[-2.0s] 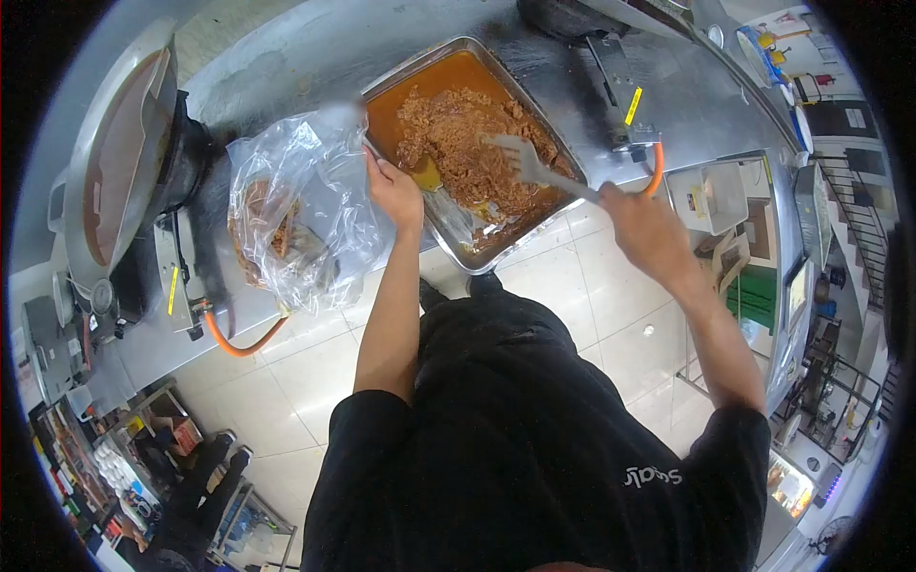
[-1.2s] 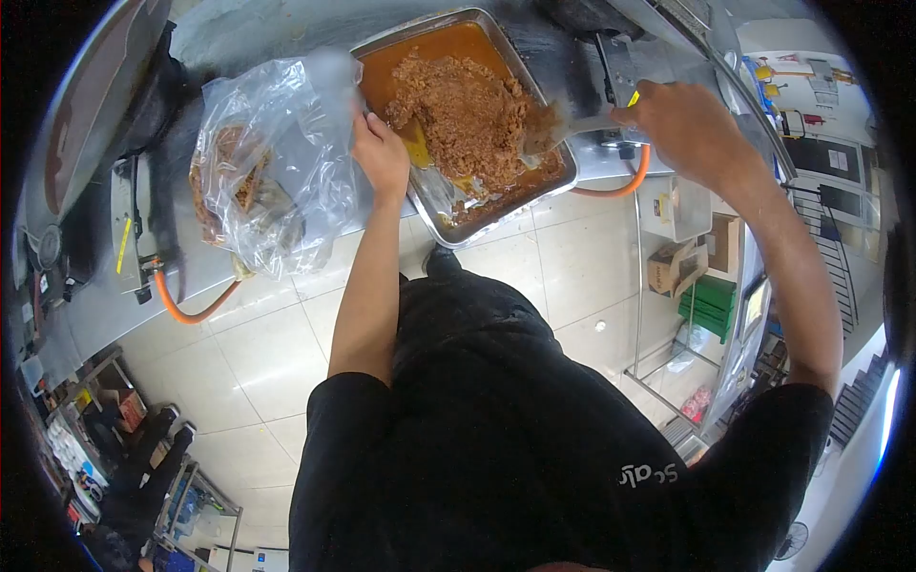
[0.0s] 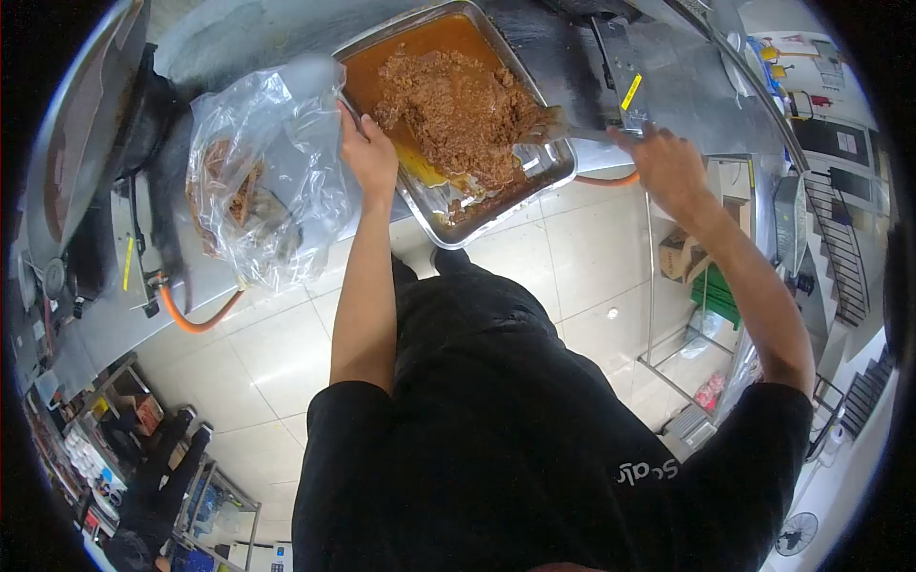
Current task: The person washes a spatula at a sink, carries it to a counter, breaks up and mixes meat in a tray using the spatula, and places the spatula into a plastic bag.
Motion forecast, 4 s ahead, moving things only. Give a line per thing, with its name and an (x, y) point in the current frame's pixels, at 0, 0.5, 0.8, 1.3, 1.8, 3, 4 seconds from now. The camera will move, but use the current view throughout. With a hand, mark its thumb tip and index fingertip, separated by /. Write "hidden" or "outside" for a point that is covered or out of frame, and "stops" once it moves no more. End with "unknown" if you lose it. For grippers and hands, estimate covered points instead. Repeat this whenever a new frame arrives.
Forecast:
grey slotted spatula: (575, 132) (574, 88) (566, 70) (531, 83) (519, 26) (518, 129) (544, 172)
right hand: (641, 149)/(616, 126) (636, 85)/(602, 72) (613, 59)/(583, 53) (574, 79)/(569, 67) (565, 21)/(560, 13) (563, 163)/(550, 144) (585, 204)/(563, 180)

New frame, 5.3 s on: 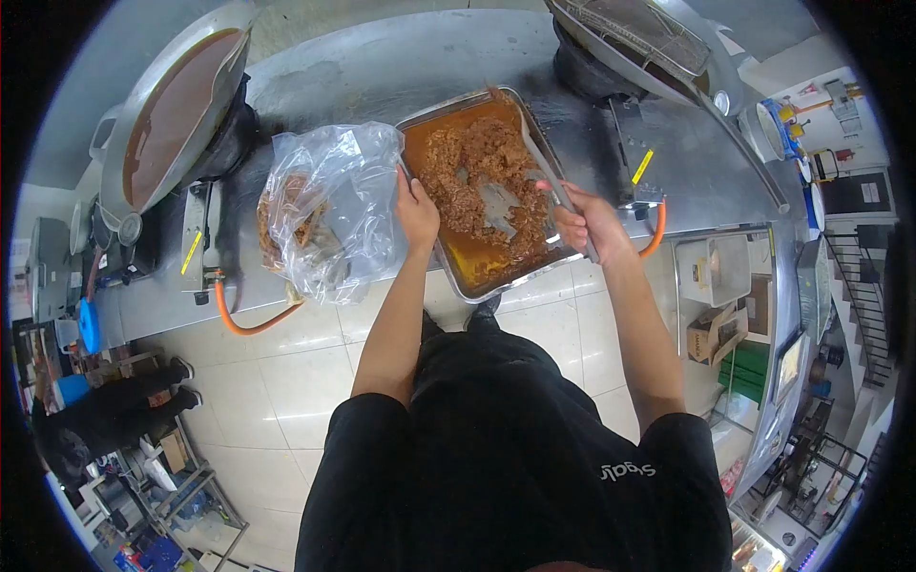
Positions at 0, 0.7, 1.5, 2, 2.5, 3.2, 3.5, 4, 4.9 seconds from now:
grey slotted spatula: (544, 166) (536, 214) (537, 266) (495, 234) (520, 194) (541, 193) (541, 168) (543, 161) (528, 168)
right hand: (567, 188)/(540, 184) (562, 247)/(564, 241) (591, 292)/(564, 270) (514, 265)/(505, 237) (547, 212)/(533, 211) (586, 219)/(574, 208) (579, 199)/(565, 180) (588, 180)/(574, 168) (557, 189)/(551, 200)

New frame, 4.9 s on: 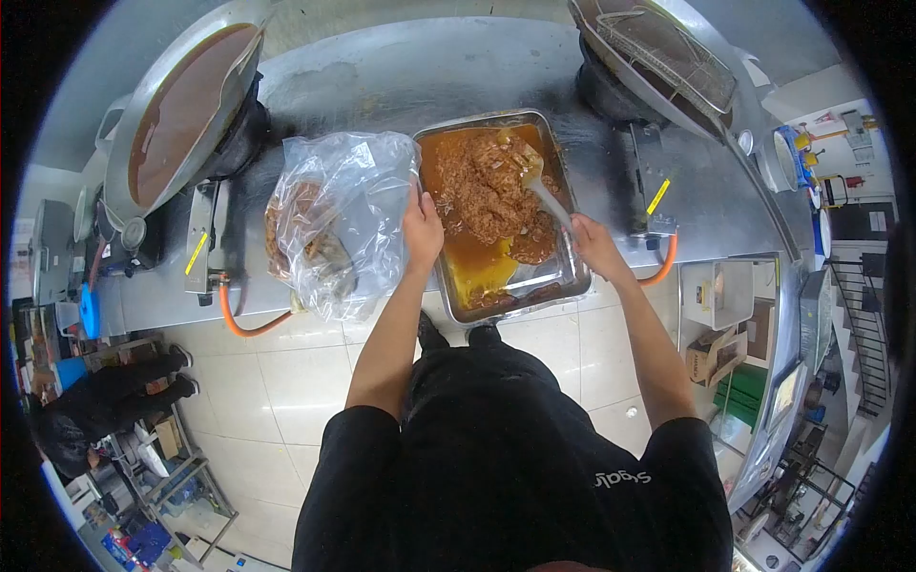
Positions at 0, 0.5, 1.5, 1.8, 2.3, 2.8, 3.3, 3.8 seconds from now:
grey slotted spatula: (544, 194) (568, 177) (542, 209) (544, 227) (538, 204) (578, 170) (561, 157) (589, 224)
steel tray of meat in sauce: (501, 213) (503, 217) (496, 221) (495, 223) (495, 222) (496, 223) (491, 224) (488, 227)
right hand: (572, 219)/(565, 228) (599, 211)/(598, 207) (582, 239)/(583, 241) (583, 245)/(586, 246) (569, 224)/(569, 229) (610, 180)/(612, 179) (585, 159)/(590, 159) (628, 221)/(632, 223)

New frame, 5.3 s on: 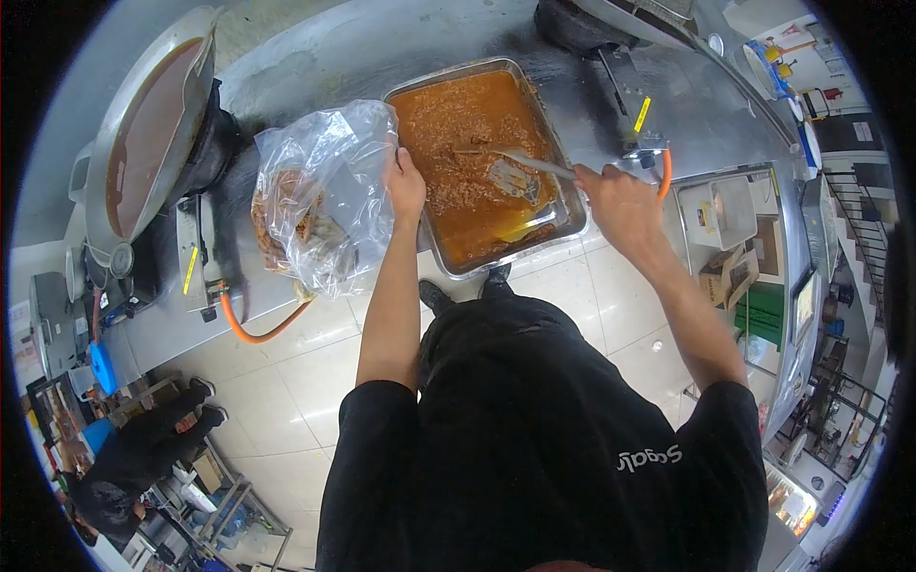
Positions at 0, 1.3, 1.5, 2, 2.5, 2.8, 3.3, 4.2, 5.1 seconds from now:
grey slotted spatula: (541, 166) (519, 165) (535, 170) (486, 93) (439, 119) (475, 149) (539, 172) (517, 165) (550, 184)
right hand: (585, 187)/(585, 175) (561, 184)/(548, 168) (591, 182)/(566, 162) (523, 102)/(518, 100) (469, 140)/(472, 136) (511, 173)/(505, 160) (605, 181)/(579, 163) (550, 186)/(551, 183) (609, 184)/(608, 182)

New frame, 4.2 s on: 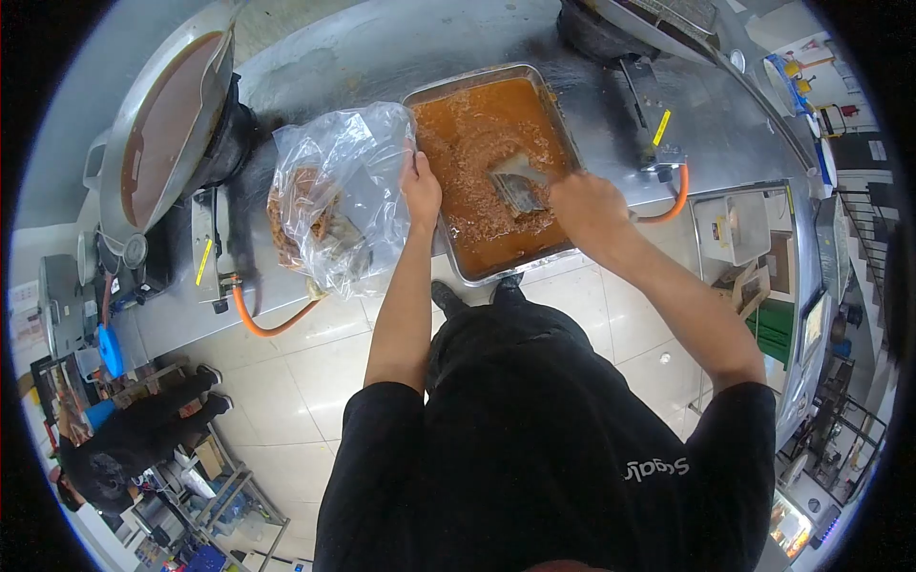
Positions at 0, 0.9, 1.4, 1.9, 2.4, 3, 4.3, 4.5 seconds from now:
grey slotted spatula: (534, 176) (565, 199) (515, 217) (521, 142) (561, 142) (602, 181) (557, 109) (579, 98)
right hand: (566, 199)/(567, 196) (624, 202)/(623, 199) (552, 249)/(545, 225) (556, 157)/(559, 158) (630, 152)/(609, 143) (642, 199)/(624, 186) (593, 113)/(597, 113) (615, 101)/(614, 102)

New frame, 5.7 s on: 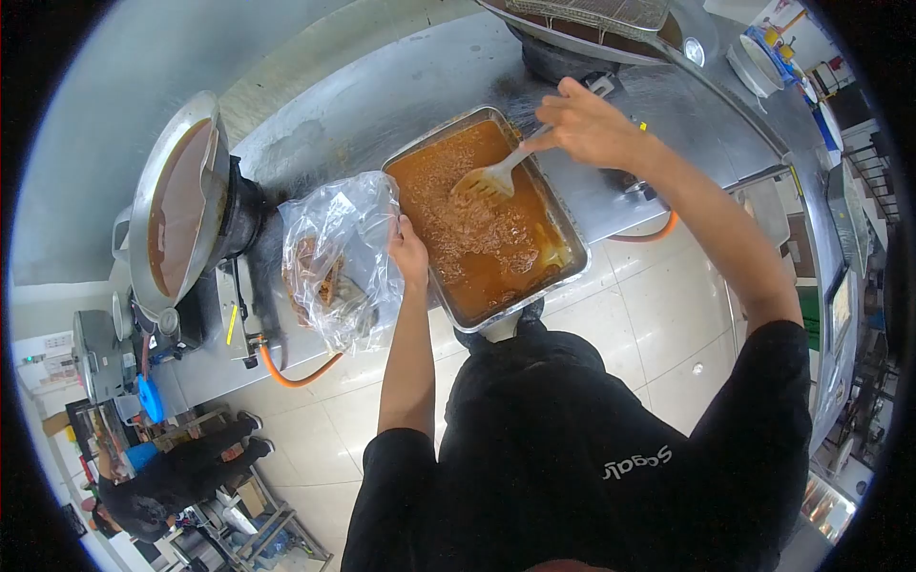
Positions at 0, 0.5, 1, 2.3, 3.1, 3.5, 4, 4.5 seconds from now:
grey slotted spatula: (512, 160) (558, 171) (515, 183) (553, 227) (498, 246) (374, 303) (338, 334) (292, 341)
clear plastic bag with meat residue: (341, 260) (341, 260) (341, 260) (341, 260) (345, 267) (343, 270) (333, 277) (305, 261)
left hand: (403, 217)/(395, 209) (405, 217)/(394, 206) (405, 216)/(395, 206) (423, 254)/(408, 234) (345, 333)/(333, 333) (336, 342)/(340, 327) (346, 351)/(333, 328) (304, 368)/(305, 363)
right hand: (562, 140)/(532, 146) (600, 155)/(578, 158) (559, 178)/(530, 171) (589, 260)/(588, 249) (542, 270)/(539, 253) (404, 329)/(397, 311) (351, 278)/(330, 255) (273, 175)/(272, 188)

